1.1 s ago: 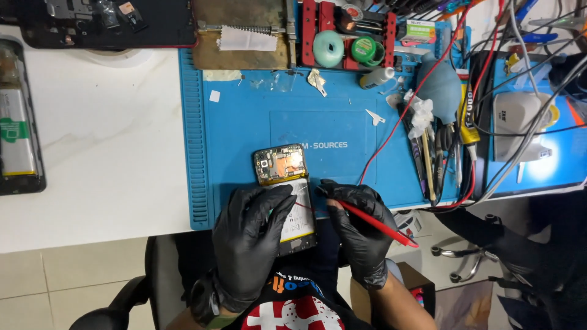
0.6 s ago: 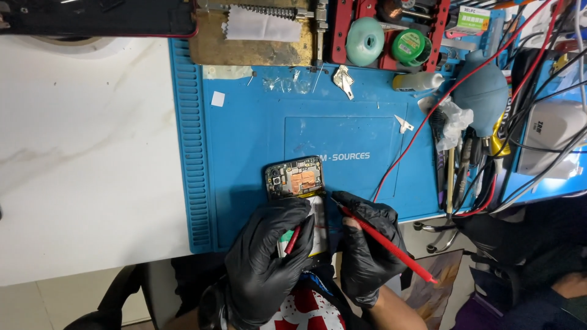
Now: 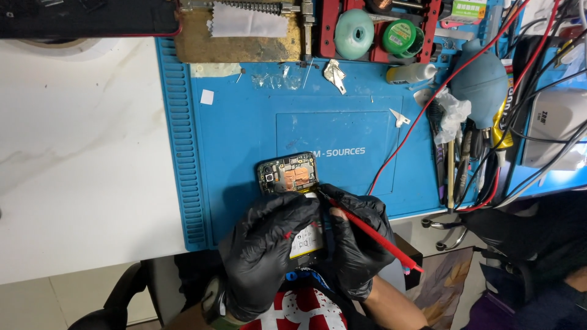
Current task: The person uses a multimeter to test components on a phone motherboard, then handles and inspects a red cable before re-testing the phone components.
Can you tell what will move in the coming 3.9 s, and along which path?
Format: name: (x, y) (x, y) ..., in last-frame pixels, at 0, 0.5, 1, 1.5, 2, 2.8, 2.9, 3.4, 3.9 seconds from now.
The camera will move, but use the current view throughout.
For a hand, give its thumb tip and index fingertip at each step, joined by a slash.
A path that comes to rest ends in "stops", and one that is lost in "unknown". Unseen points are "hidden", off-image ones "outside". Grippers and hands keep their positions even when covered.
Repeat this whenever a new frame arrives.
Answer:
long red multimeter probe: (371, 233) (374, 231) (374, 229) (375, 231) (368, 228) (360, 215) stops
small red test probe with thin wire: (290, 234) (294, 216) (305, 210) (302, 212) (293, 216) (297, 217) (298, 215) (300, 217) (304, 220)
left hand: (298, 222)/(298, 205) (306, 216)/(302, 201) (307, 213)/(306, 195) (316, 210)/(315, 197) (301, 211)/(299, 195) (314, 210)/(310, 207) (314, 209)/(310, 204) (314, 209)/(313, 208) (318, 210)/(317, 207)
right hand: (338, 211)/(343, 208) (332, 206)/(336, 201) (328, 207)/(329, 200) (346, 202)/(346, 194) (333, 203)/(334, 198) (324, 199)/(332, 197) stops

